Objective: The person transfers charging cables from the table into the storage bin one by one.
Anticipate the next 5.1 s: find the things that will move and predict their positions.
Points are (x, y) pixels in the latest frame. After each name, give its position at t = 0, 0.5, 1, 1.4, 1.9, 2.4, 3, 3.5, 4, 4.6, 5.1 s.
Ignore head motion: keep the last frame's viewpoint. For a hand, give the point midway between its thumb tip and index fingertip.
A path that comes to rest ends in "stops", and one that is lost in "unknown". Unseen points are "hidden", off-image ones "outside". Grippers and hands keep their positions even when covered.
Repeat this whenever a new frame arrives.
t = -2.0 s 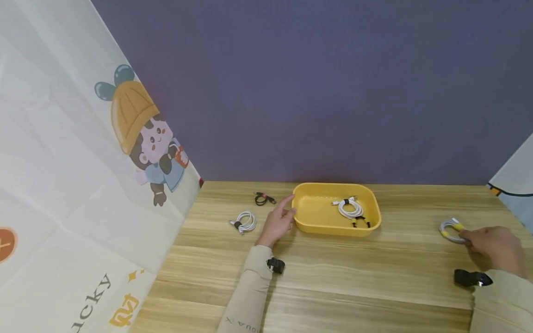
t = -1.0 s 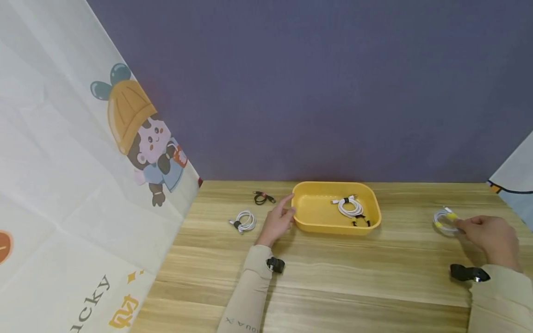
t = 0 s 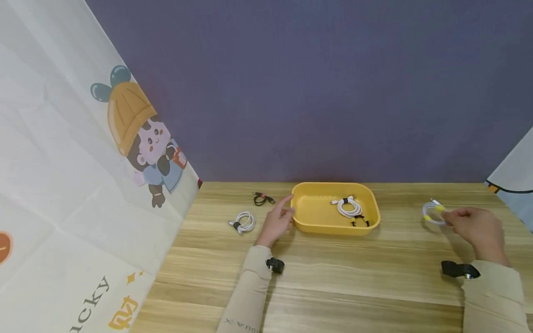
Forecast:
coiled gray cable with yellow ties: (435, 213) (430, 210) (423, 208) (418, 208) (413, 207) (407, 206) (398, 206) (390, 206) (384, 207) (378, 208) (375, 208)
right hand: (456, 217) (451, 213) (443, 212) (437, 211) (431, 209) (424, 208) (415, 207) (407, 208) (399, 209) (393, 209) (390, 209)

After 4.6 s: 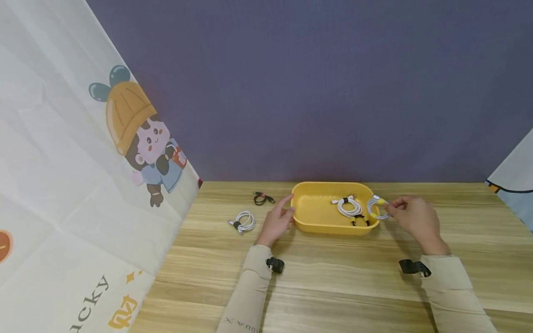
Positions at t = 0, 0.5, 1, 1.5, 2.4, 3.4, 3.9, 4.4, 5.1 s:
coiled gray cable with yellow ties: (378, 208) (375, 208) (370, 210) (365, 214) (353, 217) (341, 218) (336, 220) stops
right hand: (393, 209) (390, 209) (384, 209) (380, 214) (367, 216) (353, 219) (348, 222) (349, 224) (353, 224)

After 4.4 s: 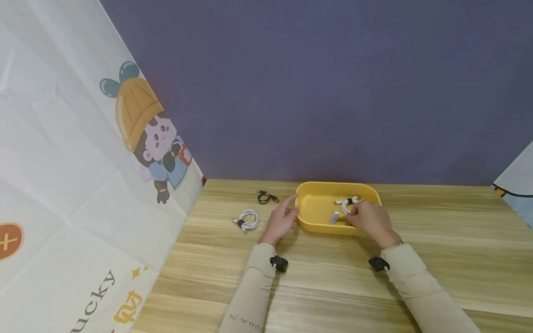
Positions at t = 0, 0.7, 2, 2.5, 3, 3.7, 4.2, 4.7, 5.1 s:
right hand: (354, 221) (358, 222) (358, 220) (360, 205) (381, 200) stops

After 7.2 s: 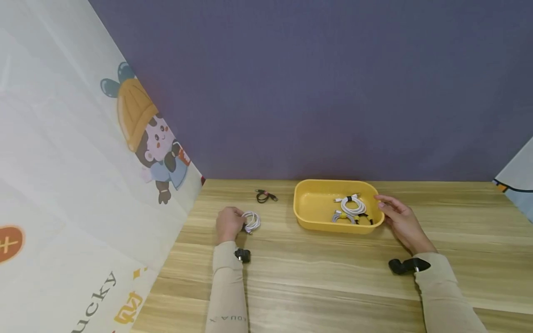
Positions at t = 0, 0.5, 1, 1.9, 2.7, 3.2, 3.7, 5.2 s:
coiled white cable with black strap: hidden (252, 222) (259, 218) (262, 215) (264, 210) (266, 208) (268, 206) (275, 197)

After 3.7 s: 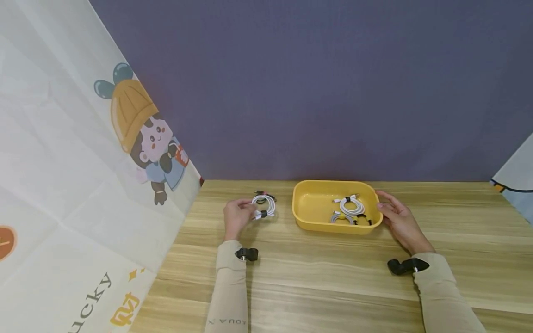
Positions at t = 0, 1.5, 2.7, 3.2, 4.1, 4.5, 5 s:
coiled white cable with black strap: (264, 206) (271, 197) (283, 195) (290, 196) (299, 199) (303, 199) (304, 199)
left hand: (257, 205) (266, 195) (277, 193) (283, 194) (292, 195) (295, 196) (297, 197)

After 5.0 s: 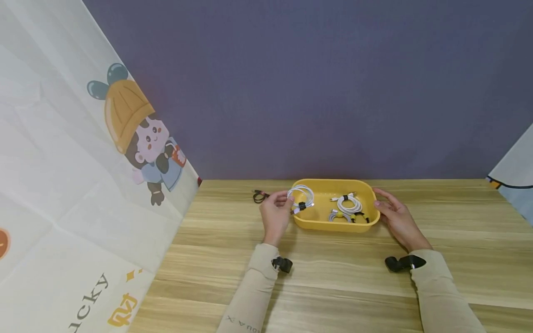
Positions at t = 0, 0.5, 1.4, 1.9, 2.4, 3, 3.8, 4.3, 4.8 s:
coiled white cable with black strap: (301, 198) (305, 198) (312, 202) (319, 207) (320, 210) (315, 211) (312, 214) stops
left hand: (294, 196) (297, 195) (306, 196) (317, 199) (319, 202) (315, 201) (315, 210) (317, 212) (321, 204)

